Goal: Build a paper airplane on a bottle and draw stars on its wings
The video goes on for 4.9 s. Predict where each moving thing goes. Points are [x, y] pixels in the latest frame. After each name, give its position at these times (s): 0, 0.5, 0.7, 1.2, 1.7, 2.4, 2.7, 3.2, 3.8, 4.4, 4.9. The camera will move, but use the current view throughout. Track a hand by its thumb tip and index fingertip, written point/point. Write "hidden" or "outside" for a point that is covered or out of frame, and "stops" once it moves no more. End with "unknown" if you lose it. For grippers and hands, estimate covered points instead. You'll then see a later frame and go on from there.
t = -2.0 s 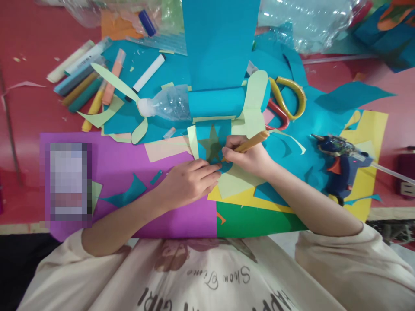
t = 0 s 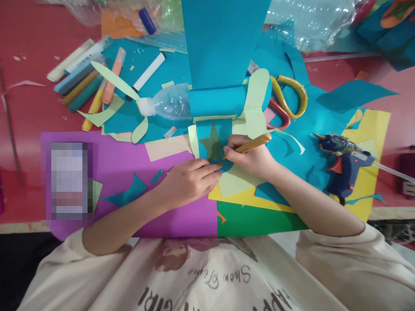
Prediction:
ochre yellow marker: [249, 146] [258, 141] [255, 146] [252, 146] [252, 147] [252, 147] [251, 148] [254, 145] [253, 145] [253, 146] [258, 143]
right hand: [221, 150]/[233, 156] [227, 137]/[236, 153] [223, 141]/[230, 144] [220, 141]/[238, 151] [224, 149]/[237, 155] [222, 147]/[236, 153] [224, 152]/[237, 158] [224, 141]/[237, 150] [225, 150]/[236, 155] [227, 152]/[240, 157] [229, 143]/[243, 149]

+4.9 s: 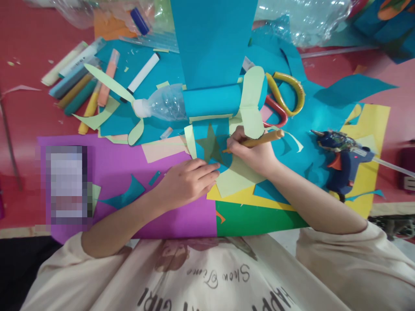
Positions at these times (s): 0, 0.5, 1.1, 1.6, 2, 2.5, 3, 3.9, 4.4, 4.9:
bottle airplane with teal paper wings: [207, 102] [208, 102] [208, 102] [208, 102] [208, 102] [206, 94] [205, 89] stops
ochre yellow marker: [255, 142] [251, 143] [252, 142] [254, 139] [252, 142] [266, 137] [251, 143] stops
left hand: [214, 178]/[218, 175] [214, 177]/[218, 175] [215, 176]/[217, 175] [215, 176]/[218, 174] [215, 176]/[218, 175] [211, 172]/[215, 169] stops
right hand: [226, 142]/[240, 148] [221, 140]/[236, 149] [223, 139]/[234, 148] [226, 144]/[241, 149] [225, 141]/[238, 148] [231, 129]/[237, 143] [219, 141]/[235, 150] [220, 139]/[235, 148] [223, 146]/[238, 152] [224, 142]/[238, 150]

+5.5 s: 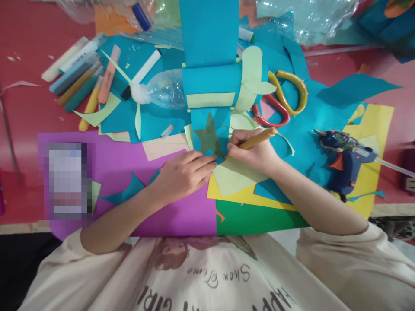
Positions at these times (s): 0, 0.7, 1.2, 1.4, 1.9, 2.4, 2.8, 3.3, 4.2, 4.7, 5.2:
bottle airplane with teal paper wings: [206, 86] [208, 101] stops
ochre yellow marker: [252, 143] [255, 137] [253, 137] [251, 136] [251, 137] [252, 134] [252, 136] [254, 135] [256, 135] [253, 136] [261, 133]
left hand: [212, 169]/[215, 166] [215, 179]/[216, 177] [207, 166]/[220, 155] stops
right hand: [226, 147]/[238, 154] [228, 131]/[226, 135] [228, 133]/[229, 138] [228, 135]/[230, 141] [228, 138]/[228, 143] [229, 134]/[231, 138] [229, 137]/[229, 142] [231, 134]/[234, 140] [233, 132]/[232, 139] [232, 134]/[228, 141] [234, 130]/[231, 136]

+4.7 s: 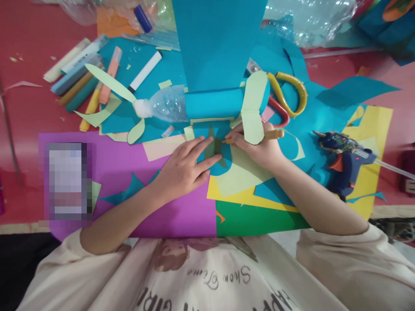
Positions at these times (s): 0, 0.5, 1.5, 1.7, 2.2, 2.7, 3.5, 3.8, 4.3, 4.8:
ochre yellow marker: [254, 137] [261, 134] [255, 137] [256, 136] [256, 135] [255, 137] [260, 135] stops

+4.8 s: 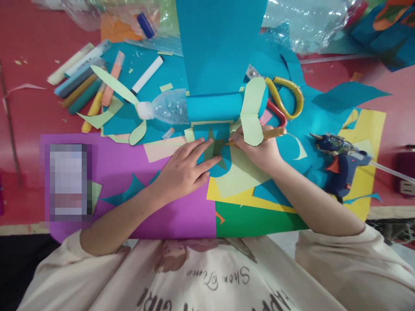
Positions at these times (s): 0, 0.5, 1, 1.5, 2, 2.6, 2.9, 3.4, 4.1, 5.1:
bottle airplane with teal paper wings: [209, 107] [209, 107] [209, 107] [209, 107] [209, 107] [209, 103] [209, 104] [200, 91] [187, 89] [218, 102]
ochre yellow marker: [257, 136] [257, 136] [259, 136] [259, 136] [260, 134] [332, 117] [268, 107] [255, 137] [285, 126] [265, 135]
left hand: [206, 169]/[220, 158] [207, 169]/[219, 158] [206, 169]/[220, 159] [207, 169]/[219, 159] [207, 169]/[219, 159] [190, 147]/[192, 120] [190, 147]/[197, 128] [203, 161]/[205, 139] [163, 124]/[150, 102] [175, 126]/[175, 97]
right hand: [230, 136]/[232, 141] [230, 136]/[232, 140] [232, 136]/[236, 143] [231, 135]/[235, 141] [231, 134]/[234, 141] [313, 109]/[313, 81] [239, 125]/[255, 86] [220, 155]/[239, 118] [285, 126]/[264, 82] [259, 131]/[233, 111]

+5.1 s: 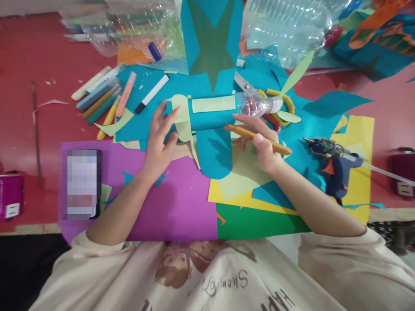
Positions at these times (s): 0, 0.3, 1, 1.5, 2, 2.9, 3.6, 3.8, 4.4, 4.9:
ochre yellow marker: [259, 139] [253, 142] [256, 145] [253, 145] [225, 149] [229, 150] [243, 146] [244, 146] [253, 142] [256, 140]
left hand: [179, 133]/[179, 108] [192, 152]/[201, 142] [214, 178]/[216, 173] [217, 180]/[218, 176] stops
right hand: [252, 136]/[230, 119] [245, 141]/[225, 123] [247, 148]/[229, 125] [235, 140]/[233, 144] [211, 152]/[211, 150] [214, 150]/[216, 152] [228, 143]/[233, 150] [230, 143]/[236, 151] [240, 140]/[246, 148] [243, 138]/[249, 148]

